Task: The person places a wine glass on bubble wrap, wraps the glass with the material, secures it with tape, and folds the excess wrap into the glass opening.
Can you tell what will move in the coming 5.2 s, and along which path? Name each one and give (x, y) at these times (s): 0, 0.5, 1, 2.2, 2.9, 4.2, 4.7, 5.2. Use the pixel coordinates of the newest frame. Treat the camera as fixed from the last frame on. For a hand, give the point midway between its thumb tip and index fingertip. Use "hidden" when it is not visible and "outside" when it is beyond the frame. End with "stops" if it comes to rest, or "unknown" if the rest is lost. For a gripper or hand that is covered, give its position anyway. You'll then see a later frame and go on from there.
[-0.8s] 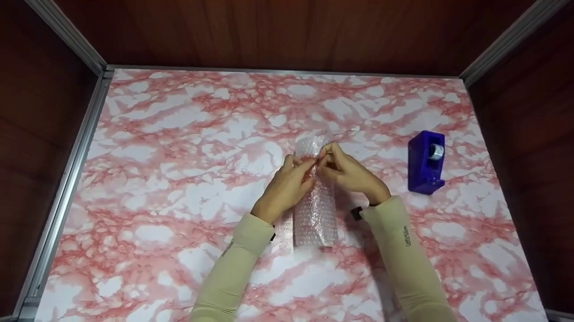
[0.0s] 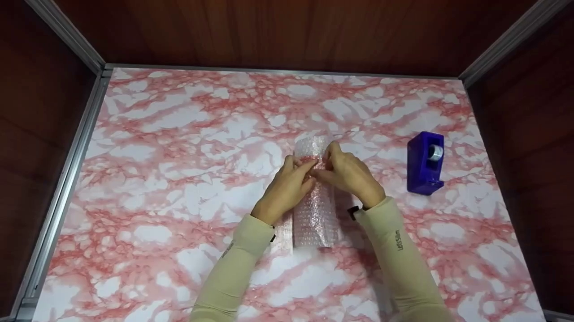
red glass in bubble wrap: (314, 192) (314, 192) (314, 191) (331, 172) (329, 171) (323, 174) stops
left hand: (319, 166) (318, 165) (315, 162) (320, 167) (317, 167) (322, 178) stops
right hand: (323, 163) (328, 166) (328, 167) (338, 170) (348, 172) (333, 180) (337, 178) (332, 172)

